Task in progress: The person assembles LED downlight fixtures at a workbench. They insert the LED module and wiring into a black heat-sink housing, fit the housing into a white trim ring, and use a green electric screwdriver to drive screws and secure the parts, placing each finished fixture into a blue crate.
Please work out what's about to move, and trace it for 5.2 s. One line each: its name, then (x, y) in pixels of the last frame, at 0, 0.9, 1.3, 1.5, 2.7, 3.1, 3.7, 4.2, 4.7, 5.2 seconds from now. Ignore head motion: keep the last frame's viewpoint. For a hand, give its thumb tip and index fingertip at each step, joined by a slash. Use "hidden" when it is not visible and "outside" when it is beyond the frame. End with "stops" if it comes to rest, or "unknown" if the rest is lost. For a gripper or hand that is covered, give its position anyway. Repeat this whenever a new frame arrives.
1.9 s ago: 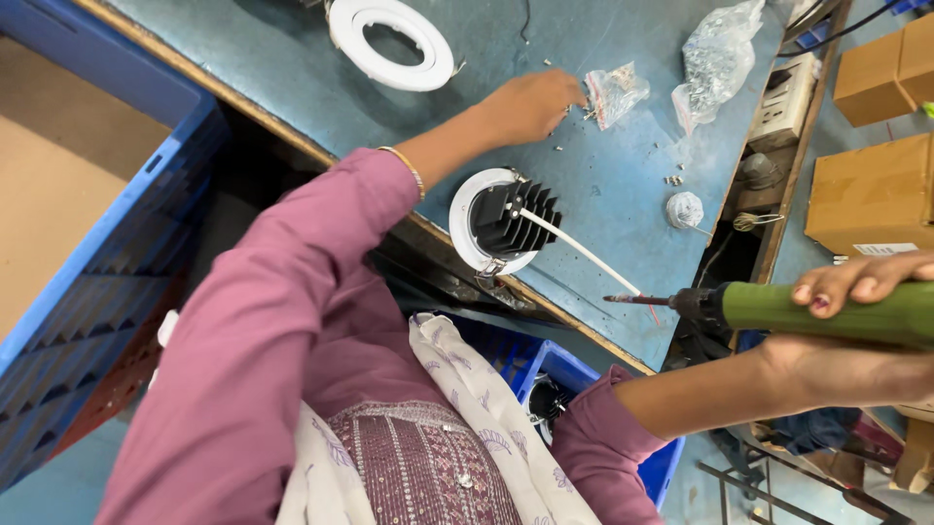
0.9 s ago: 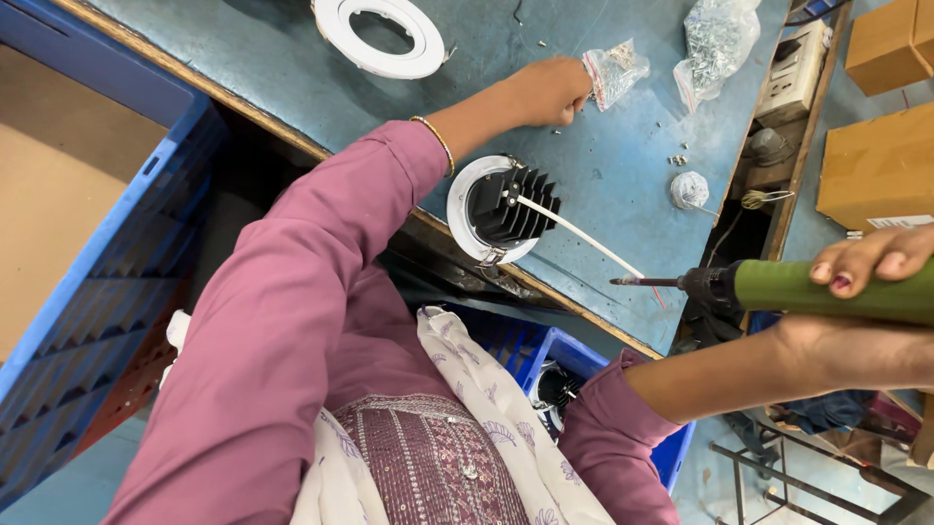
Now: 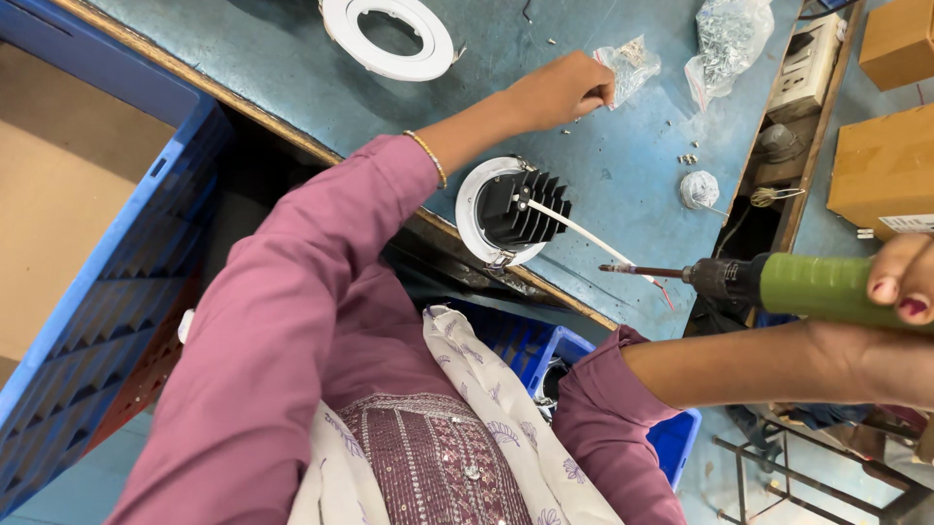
green electric screwdriver: (810, 284) (764, 318) (760, 312) (756, 309) (771, 311) (784, 310) (769, 314) (760, 305) (742, 317) (745, 315)
left hand: (599, 101)/(603, 99) (510, 271)/(510, 244) (513, 269)/(514, 238) (519, 272)/(525, 237) (532, 293)/(541, 259) (541, 279)/(537, 271) (549, 239)/(559, 163) (564, 195)/(572, 178) (552, 197)/(562, 202) (547, 193)/(561, 203)
right hand: outside/(928, 321) (917, 362)/(886, 391) outside/(895, 389) outside/(899, 374) outside/(903, 352) outside/(922, 361) outside/(899, 345) (887, 380)/(823, 285) (850, 380)/(819, 296) (840, 381)/(792, 284)

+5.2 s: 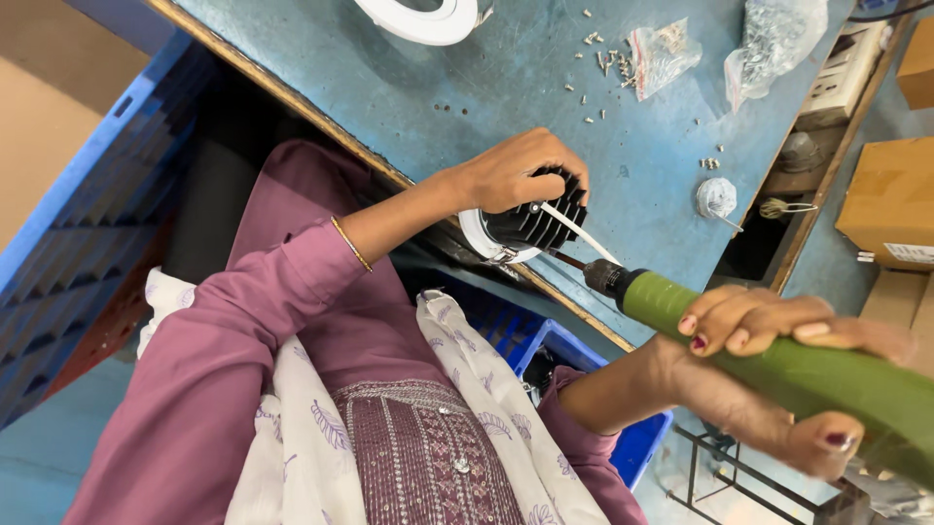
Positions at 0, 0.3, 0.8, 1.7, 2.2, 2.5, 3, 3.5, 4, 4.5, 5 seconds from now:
green electric screwdriver: (759, 356) (780, 337) (780, 350) (788, 346) (768, 275) (775, 279) (733, 192) (745, 203) (767, 214) (771, 223) (790, 293)
left hand: (561, 189)/(573, 200) (585, 114)/(596, 113) (581, 105)/(580, 101) (526, 178)/(525, 165) (517, 160)/(536, 149) (490, 184)/(500, 167) (485, 186)/(493, 167) (502, 207)/(512, 179) (505, 198)/(508, 189) (503, 202)/(512, 182) (514, 222)/(531, 131)
right hand: (853, 445)/(816, 330) outside/(901, 358) outside/(918, 387) outside outside/(890, 324) (884, 330)/(878, 316) (889, 246)/(798, 132) outside/(860, 185) outside outside outside/(896, 350)

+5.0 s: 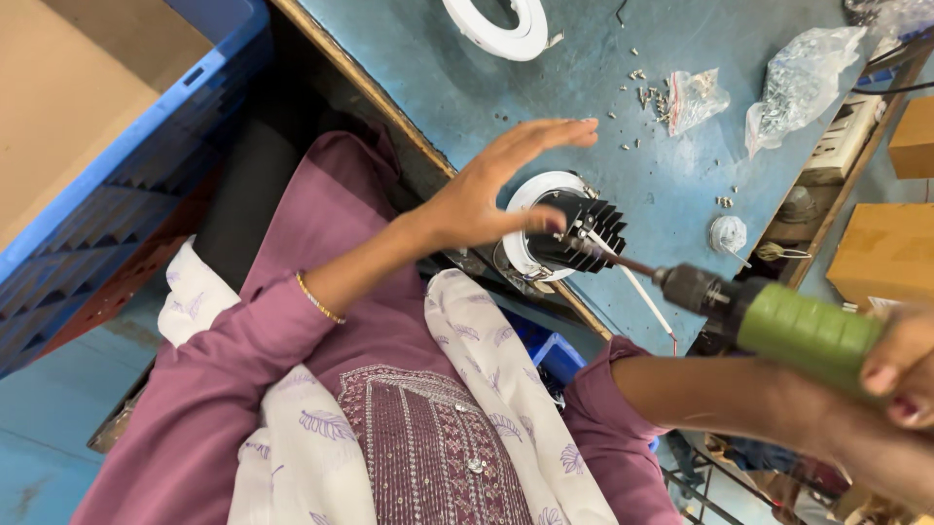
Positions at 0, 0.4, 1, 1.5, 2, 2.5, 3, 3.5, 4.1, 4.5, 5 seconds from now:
green electric screwdriver: (795, 327) (739, 387) (717, 358) (725, 361) (740, 362) (770, 331) (782, 337) (768, 347) (744, 349) (739, 340) (722, 340)
left hand: (564, 229)/(592, 148) (625, 220)/(625, 222) (619, 226)/(614, 231) (619, 228)/(605, 225) (629, 206)/(626, 213) (548, 260)/(543, 244) (554, 255)/(556, 249) (561, 276)/(589, 223) (633, 212)/(627, 220) (641, 230)/(625, 242) (625, 228)/(625, 242)
right hand: outside/(888, 387) (857, 519)/(845, 403) (824, 500)/(805, 368) (815, 491)/(793, 366) (817, 464)/(831, 390) (916, 436)/(910, 417) outside/(930, 426) (919, 429)/(900, 423) (889, 486)/(851, 349) (871, 484)/(834, 333) (849, 477)/(830, 349)

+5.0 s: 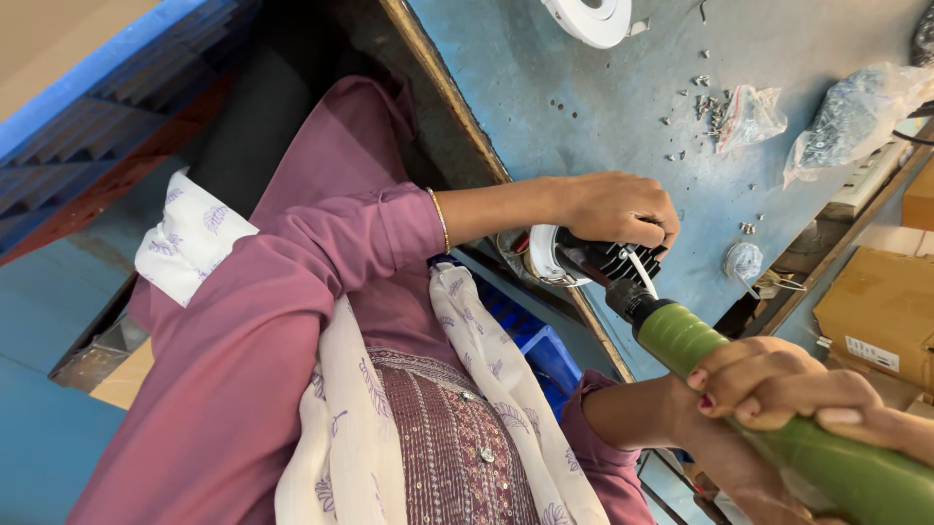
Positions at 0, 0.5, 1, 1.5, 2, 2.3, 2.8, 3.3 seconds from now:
green electric screwdriver: (744, 391) (759, 383) (813, 413) (790, 374) outside stops
downlight with black heat sink and white ring: (591, 241) (588, 243) (584, 239) (591, 234) (599, 248) (599, 261) (586, 264) (574, 242)
left hand: (655, 245)/(649, 258) (646, 242)/(647, 251) (640, 241)/(643, 249) (587, 288)/(659, 194) (612, 250)/(637, 175) (617, 255)/(629, 185) (615, 272)/(621, 191) (599, 271)/(607, 162)
right hand: outside/(849, 418) outside/(840, 386) (836, 450)/(845, 358) (887, 396)/(864, 363) (726, 405)/(768, 400) (663, 347)/(664, 264) (649, 342)/(635, 242) (638, 320)/(624, 216)

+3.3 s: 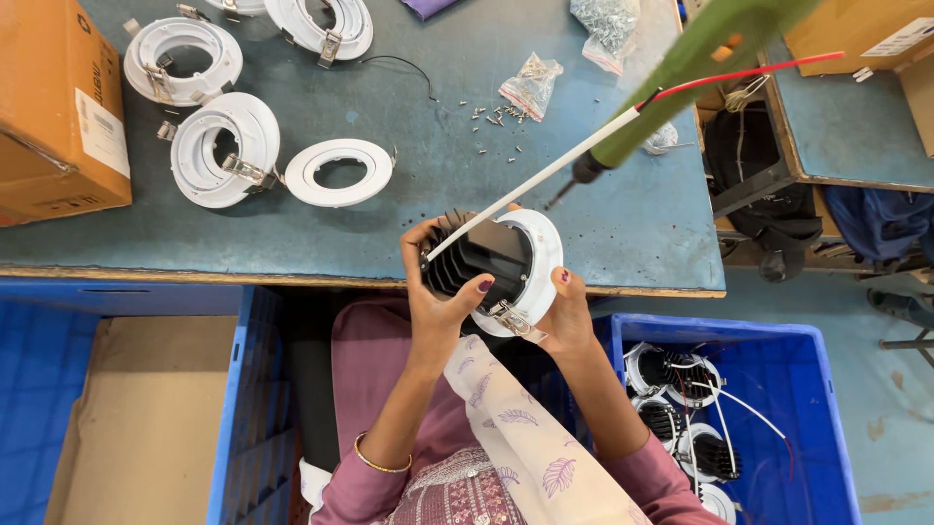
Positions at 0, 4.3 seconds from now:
downlight with black heat sink and white ring: (493, 268) (719, 512)
right hand: (562, 271)/(513, 220) (728, 512)/(709, 512)

